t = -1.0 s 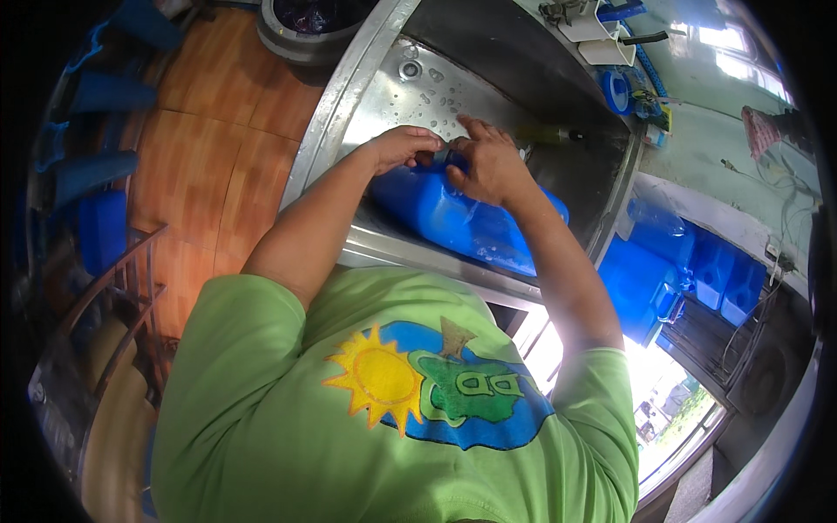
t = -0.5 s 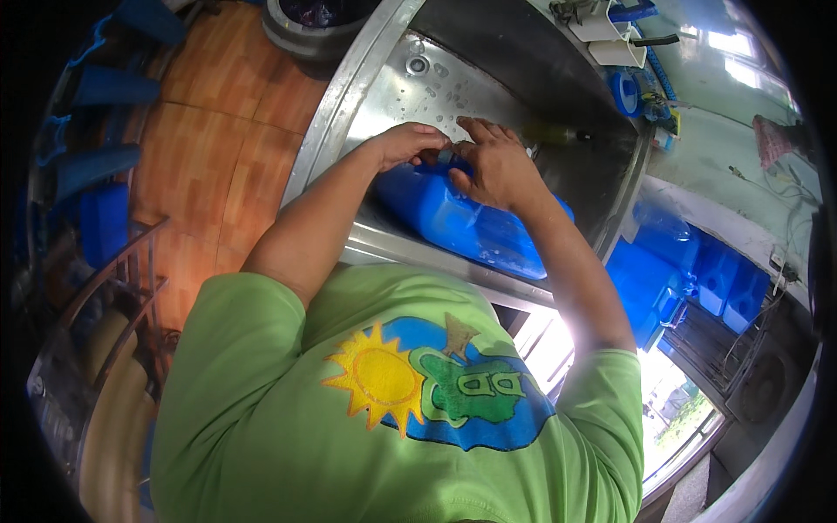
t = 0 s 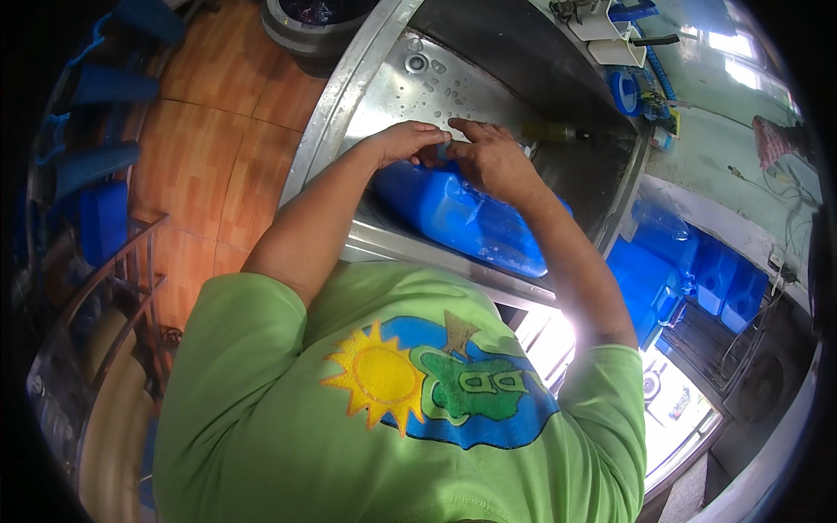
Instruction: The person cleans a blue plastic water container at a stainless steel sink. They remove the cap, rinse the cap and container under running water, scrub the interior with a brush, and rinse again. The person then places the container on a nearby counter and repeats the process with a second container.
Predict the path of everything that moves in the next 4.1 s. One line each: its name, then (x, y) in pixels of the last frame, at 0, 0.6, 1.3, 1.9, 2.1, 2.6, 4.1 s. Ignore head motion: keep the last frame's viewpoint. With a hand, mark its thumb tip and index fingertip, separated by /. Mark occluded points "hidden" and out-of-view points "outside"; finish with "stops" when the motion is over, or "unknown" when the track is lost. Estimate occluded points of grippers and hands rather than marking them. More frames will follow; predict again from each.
left hand: (446, 140)/(449, 147) (443, 145)/(450, 139) (445, 142)/(438, 153) (446, 139)/(443, 148) (445, 140)/(443, 148) (450, 133)/(434, 157) (445, 143)/(446, 152)
right hand: (461, 164)/(450, 149) (466, 156)/(455, 144) (442, 160)/(455, 143) stops

